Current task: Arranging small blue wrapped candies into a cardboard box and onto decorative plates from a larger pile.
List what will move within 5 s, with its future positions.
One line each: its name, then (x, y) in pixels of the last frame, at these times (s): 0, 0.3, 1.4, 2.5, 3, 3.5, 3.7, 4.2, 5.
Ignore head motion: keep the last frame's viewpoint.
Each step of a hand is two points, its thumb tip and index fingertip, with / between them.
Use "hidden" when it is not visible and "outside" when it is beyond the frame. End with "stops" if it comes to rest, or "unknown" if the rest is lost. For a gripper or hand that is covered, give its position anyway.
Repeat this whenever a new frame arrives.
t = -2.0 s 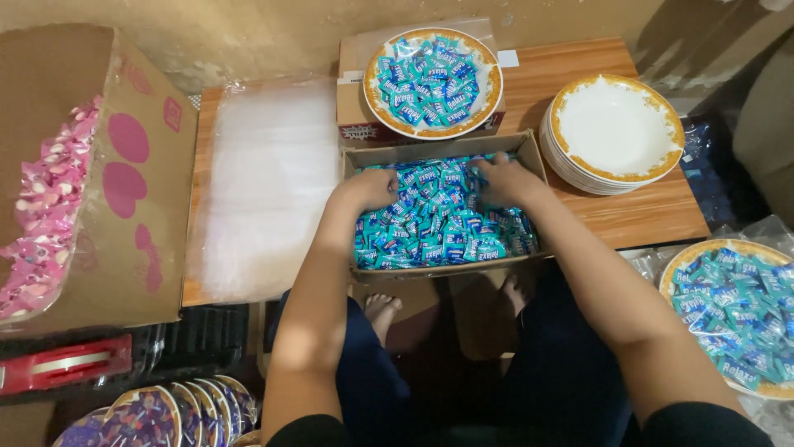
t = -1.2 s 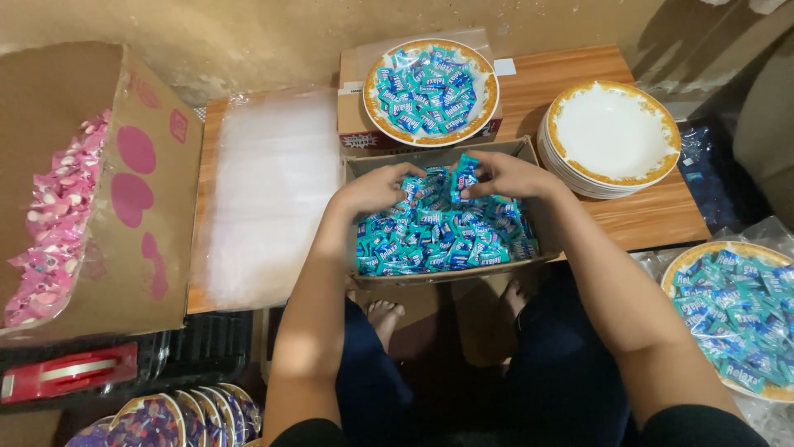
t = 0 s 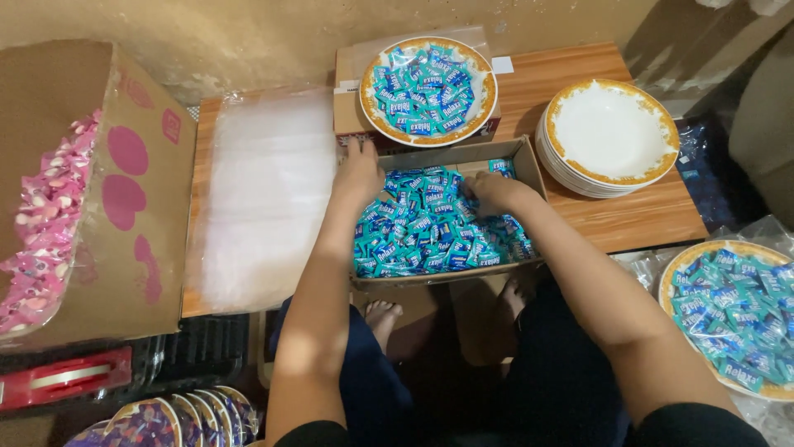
blue wrapped candy: hidden hidden hidden hidden (482, 167) (489, 125) hidden hidden hidden
blue wrapped candy: hidden hidden hidden hidden hidden (425, 183) (437, 147) (446, 143) hidden
left hand: (377, 167)/(371, 151) (386, 203)/(387, 188) (424, 132)/(432, 114) (413, 211)/(422, 202) (406, 212)/(407, 207) (420, 186)/(426, 183) (425, 161)/(428, 137) (434, 135)/(438, 125) (453, 159)/(454, 132)
right hand: (480, 219)/(469, 197) (473, 213)/(464, 203) (494, 115)/(496, 97) (490, 222)/(480, 206) (485, 175)/(486, 168) (497, 125)/(498, 101) (517, 114)/(515, 102) (498, 151)/(496, 140) (469, 225)/(463, 205)

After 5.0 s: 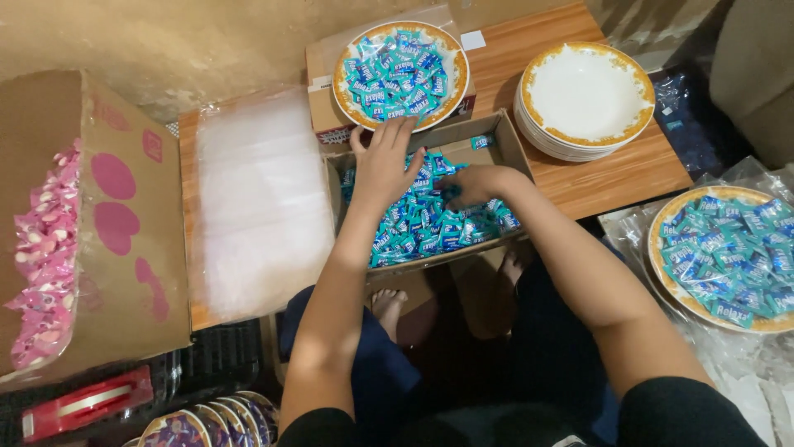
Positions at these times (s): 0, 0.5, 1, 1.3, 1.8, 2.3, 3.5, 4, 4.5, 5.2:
blue wrapped candies: hidden hidden (444, 201) (436, 198) (460, 178) (453, 167) (448, 97) hidden hidden hidden
blue wrapped candy: hidden hidden hidden (393, 205) (394, 174) (355, 114) (359, 114) hidden hidden hidden
blue wrapped candies: hidden hidden hidden hidden hidden hidden hidden hidden (412, 199) (421, 173)
blue wrapped candies: hidden hidden hidden hidden hidden hidden hidden hidden (434, 198) (447, 170)
left hand: (419, 147)/(417, 119) (425, 164)/(423, 163) (392, 213)/(386, 195) (391, 212)/(392, 203) (385, 185)/(392, 171) (355, 125)/(371, 108) (365, 121)/(369, 113) (384, 189)/(377, 183) (415, 207)/(417, 205) (410, 174)/(415, 165)
right hand: (447, 211)/(441, 191) (468, 214)/(455, 195) (457, 220)/(448, 209) (455, 195)/(446, 194) (469, 185)/(464, 179) (459, 183)/(458, 171) (452, 97)/(451, 89) (470, 157)/(467, 145) (446, 213)/(429, 190) (450, 172)/(460, 178)

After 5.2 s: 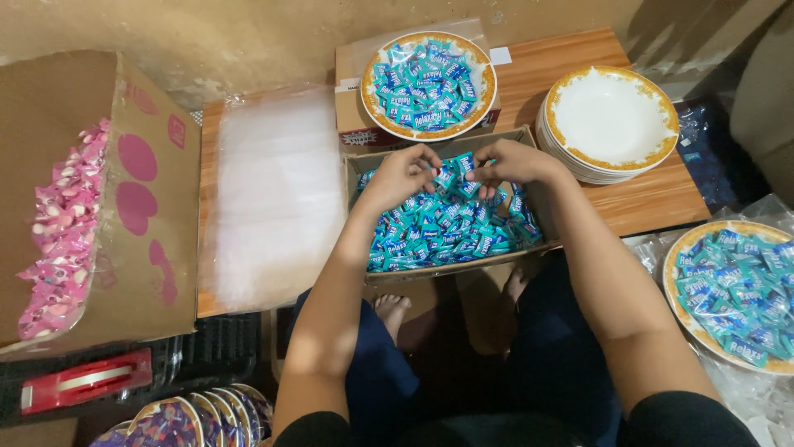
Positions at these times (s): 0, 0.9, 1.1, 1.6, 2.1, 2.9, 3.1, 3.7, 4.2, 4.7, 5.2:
blue wrapped candies: (443, 175) (455, 144) (445, 137) (417, 126) hidden hidden hidden hidden hidden hidden hidden
blue wrapped candies: (468, 175) (477, 124) (478, 121) (474, 111) (446, 127) (451, 116) hidden hidden hidden hidden hidden
blue wrapped candy: hidden hidden hidden hidden hidden hidden hidden hidden (434, 212) (437, 178) (416, 137)
blue wrapped candies: hidden hidden hidden hidden hidden hidden hidden hidden (461, 201) (460, 174) (473, 135)
left hand: (432, 175)/(438, 168) (460, 152)/(460, 135) (446, 145)/(444, 135) (425, 137)/(424, 127) (428, 141)/(432, 131) (443, 144)/(436, 121) (444, 141)/(428, 116) (407, 211)/(398, 191) (425, 221)/(431, 211) (427, 187)/(428, 186) (413, 152)/(412, 147)
right hand: (471, 178)/(480, 184) (475, 127)/(478, 132) (477, 122)/(479, 126) (478, 116)/(477, 116) (458, 125)/(458, 132) (459, 114)/(458, 116) (458, 118)/(461, 116) (498, 208)/(492, 185) (462, 216)/(456, 204) (467, 186)/(470, 183) (477, 140)/(478, 142)

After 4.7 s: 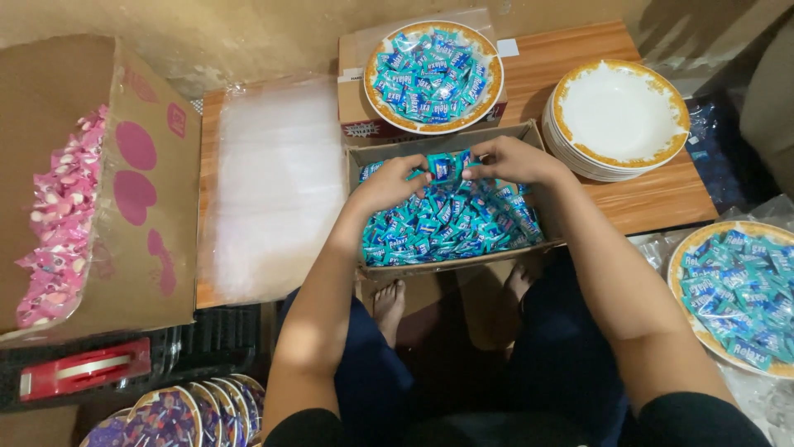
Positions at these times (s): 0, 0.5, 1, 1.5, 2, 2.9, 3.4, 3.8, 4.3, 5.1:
blue wrapped candy: (438, 168) (418, 126) (386, 100) (394, 115) hidden hidden hidden hidden hidden hidden
blue wrapped candies: (462, 164) (476, 125) (480, 93) hidden hidden hidden hidden hidden hidden hidden
blue wrapped candies: hidden hidden hidden hidden hidden (423, 181) (420, 133) (419, 119) (415, 113) hidden
blue wrapped candies: hidden hidden hidden hidden (495, 164) (467, 173) (470, 126) (491, 100) (495, 88) hidden
left hand: (428, 176)/(428, 176) (414, 140)/(414, 136) (390, 110)/(397, 93) (387, 115)/(397, 108) (377, 113)/(390, 126) (418, 192)/(421, 172) (424, 147)/(420, 124) (422, 132)/(419, 102) (397, 120)/(413, 105) (405, 213)/(405, 183)
right hand: (469, 177)/(471, 174) (480, 129)/(481, 133) (489, 105)/(480, 97) (491, 158)/(492, 153) (488, 177)/(490, 156) (471, 185)/(467, 178) (471, 125)/(475, 132) (484, 103)/(491, 110) (498, 96)/(493, 84) (487, 215)/(474, 169)

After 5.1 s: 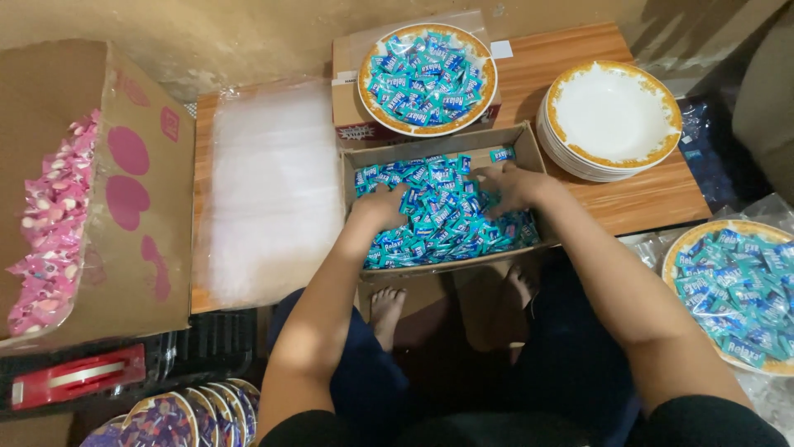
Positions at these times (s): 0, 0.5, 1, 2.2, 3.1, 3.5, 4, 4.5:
blue wrapped candy: hidden (426, 187) (422, 158) (385, 108) hidden hidden hidden hidden
blue wrapped candy: hidden (464, 185) (457, 167) (467, 131) (449, 116) hidden hidden hidden
left hand: (403, 218)/(403, 189) (430, 196)/(434, 187) (425, 164)/(436, 154) (377, 109)/(385, 99) (429, 141)/(430, 128) (412, 117)/(419, 113) (428, 128)/(421, 113) (426, 122)/(423, 111)
right hand: (485, 219)/(471, 174) (459, 198)/(455, 193) (468, 187)/(455, 168) (468, 119)/(479, 109) (452, 125)/(444, 113) (449, 123)/(446, 107) (439, 123)/(439, 110) (441, 118)/(436, 106)

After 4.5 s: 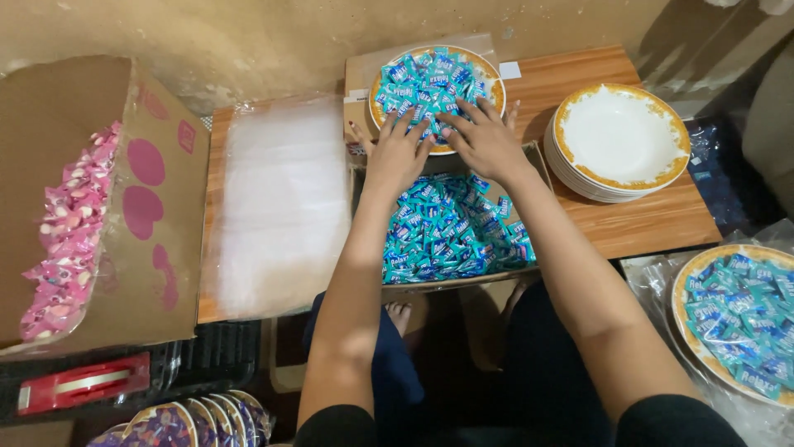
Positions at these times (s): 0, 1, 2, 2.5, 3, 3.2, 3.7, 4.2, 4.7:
left hand: (432, 134)/(429, 123) (416, 107)/(408, 93) (408, 89)/(410, 60) (430, 125)/(409, 89) (424, 115)/(414, 93) (420, 145)/(423, 127) (427, 272)/(418, 226) (420, 207)/(411, 189) (431, 198)/(425, 197)
right hand: (447, 130)/(441, 119) (464, 125)/(459, 108) (465, 120)/(461, 108) (435, 141)/(437, 127) (457, 126)/(457, 106) (482, 139)/(497, 136) (482, 265)/(472, 222) (468, 204)/(469, 179) (490, 191)/(487, 190)

